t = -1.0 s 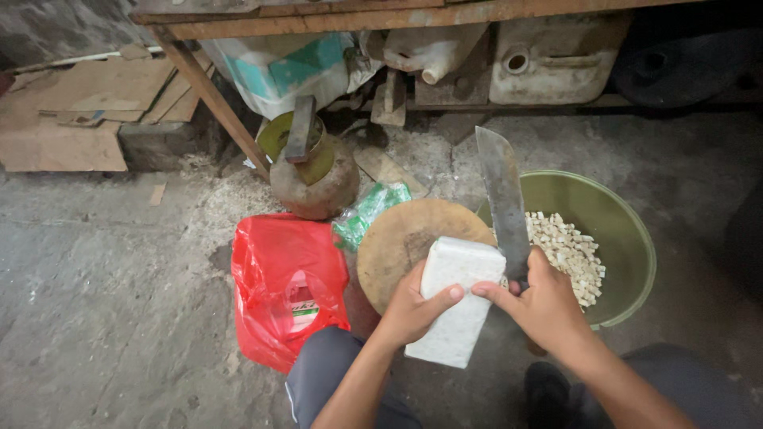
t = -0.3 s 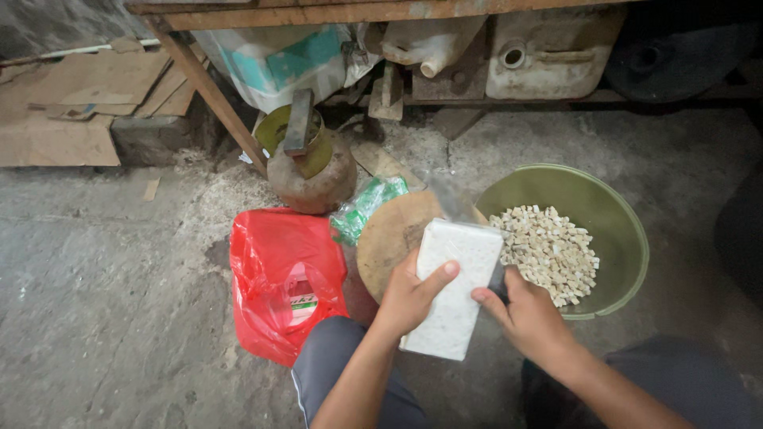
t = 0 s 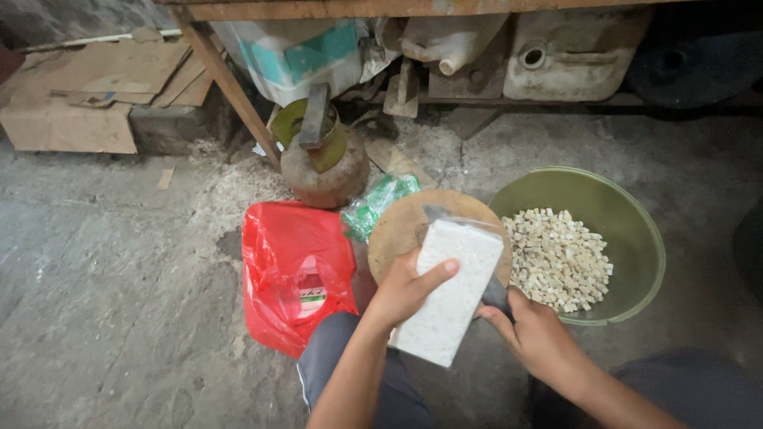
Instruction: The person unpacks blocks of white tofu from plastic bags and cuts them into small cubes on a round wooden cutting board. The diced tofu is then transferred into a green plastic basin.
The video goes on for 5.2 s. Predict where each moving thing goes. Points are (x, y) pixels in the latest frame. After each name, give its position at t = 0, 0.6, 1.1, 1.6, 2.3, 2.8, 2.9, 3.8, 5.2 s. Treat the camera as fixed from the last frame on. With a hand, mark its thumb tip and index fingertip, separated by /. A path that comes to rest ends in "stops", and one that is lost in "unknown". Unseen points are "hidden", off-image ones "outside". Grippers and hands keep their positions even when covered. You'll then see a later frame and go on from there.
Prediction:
white tofu block: (447, 292) (494, 239) (494, 234) (484, 233) (481, 235) (445, 258) (439, 255) (368, 234) (482, 287)
large knife with wooden handle: (492, 292) (533, 248) (518, 254) (493, 281) (476, 298) (462, 307) (465, 316) (455, 337) (484, 269)
clear plastic wrapper with green print: (448, 290) (496, 236) (496, 232) (487, 230) (484, 233) (446, 257) (440, 255) (370, 233) (488, 292)
left hand: (454, 264)/(457, 257) (390, 236)/(462, 232) (467, 248)/(463, 223) (457, 241)/(456, 217) (458, 247)/(450, 233) (422, 216)/(480, 235) (420, 219)/(461, 227) (338, 214)/(390, 206) (481, 270)/(469, 246)
right hand: (484, 310)/(508, 304) (528, 231)/(515, 258) (498, 253)/(507, 268) (480, 287)/(493, 299) (466, 304)/(479, 310) (462, 301)/(452, 314) (465, 309)/(452, 318) (477, 363)/(473, 365) (507, 239)/(505, 224)

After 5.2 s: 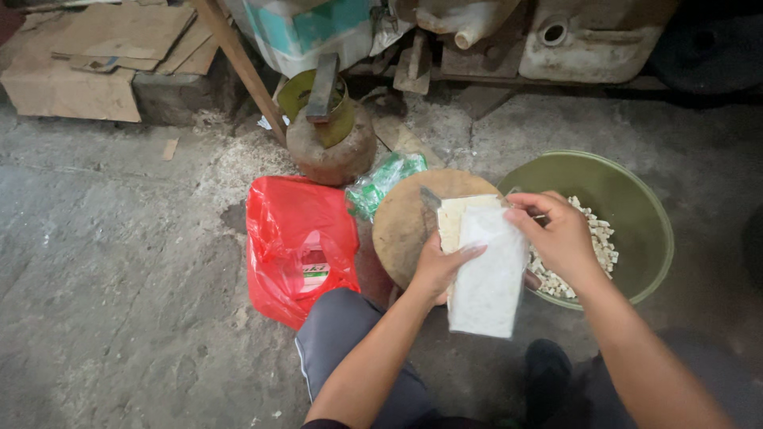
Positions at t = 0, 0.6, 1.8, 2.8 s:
white tofu block: (483, 265) (450, 227) (458, 277) (426, 259)
clear plastic wrapper with green print: (489, 269) (469, 287) (633, 198) (463, 178)
left hand: (482, 248)/(471, 224) (435, 215)/(416, 197) (462, 244)/(454, 221) (434, 188)/(428, 163)
right hand: (509, 216)/(509, 201) (507, 291)/(480, 266) (756, 183)/(740, 164) (499, 272)/(501, 249)

